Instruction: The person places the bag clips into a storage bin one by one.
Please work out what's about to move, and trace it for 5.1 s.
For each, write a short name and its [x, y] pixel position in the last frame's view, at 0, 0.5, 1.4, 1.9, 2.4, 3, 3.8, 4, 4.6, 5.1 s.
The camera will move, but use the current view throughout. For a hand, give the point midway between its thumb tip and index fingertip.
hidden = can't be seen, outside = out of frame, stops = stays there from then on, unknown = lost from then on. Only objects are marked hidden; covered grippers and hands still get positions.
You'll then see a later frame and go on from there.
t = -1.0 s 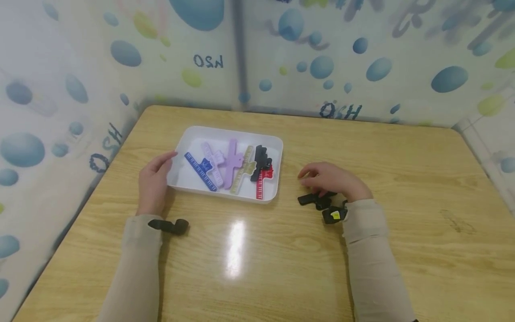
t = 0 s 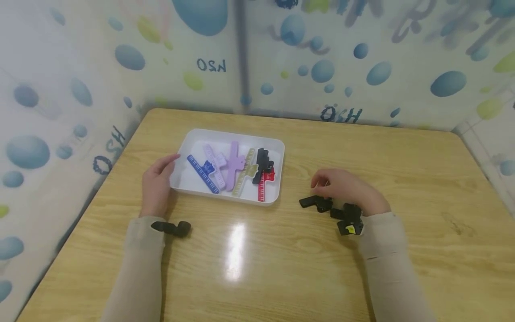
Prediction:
black bag clip: [346, 213] [346, 213] [344, 212] [323, 213] [305, 212] [290, 198] [263, 179] stops
dark olive-black bag clip: [317, 201] [317, 201] [317, 201] [305, 189] [295, 182] [292, 173] stops
right hand: [308, 189] [328, 198] [339, 206] [322, 208] [307, 206] [293, 194] [273, 179] [271, 178] [266, 178] [265, 180]

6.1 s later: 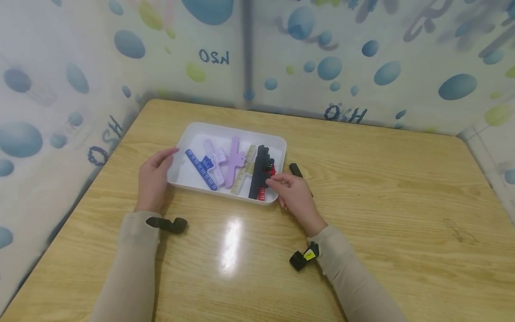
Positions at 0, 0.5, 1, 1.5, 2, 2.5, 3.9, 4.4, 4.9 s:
right hand: [263, 181] [262, 181] [262, 182] [262, 182] [275, 171] [288, 164] [288, 178] [299, 173] [299, 167]

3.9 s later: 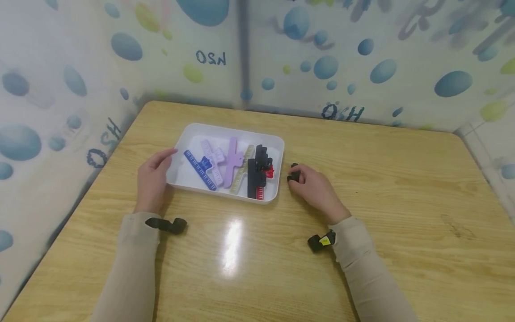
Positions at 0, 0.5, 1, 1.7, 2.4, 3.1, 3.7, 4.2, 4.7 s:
dark olive-black bag clip: [295, 175] [299, 178] [293, 172] [295, 165] [288, 163] [272, 163] [254, 174] [251, 176] [244, 184]
right hand: [286, 177] [297, 171] [297, 166] [299, 162] [292, 161] [271, 165] [251, 182] [246, 185] [244, 188]

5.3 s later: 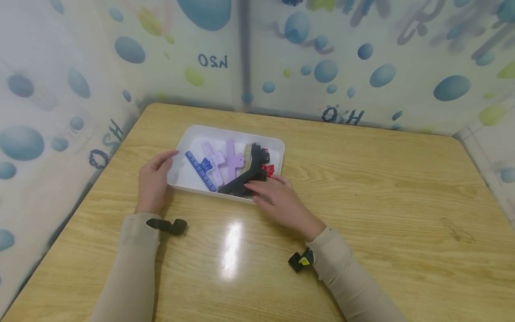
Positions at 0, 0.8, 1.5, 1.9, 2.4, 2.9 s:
right hand: [245, 192] [246, 193] [247, 196] [256, 188] [288, 167] [350, 158]

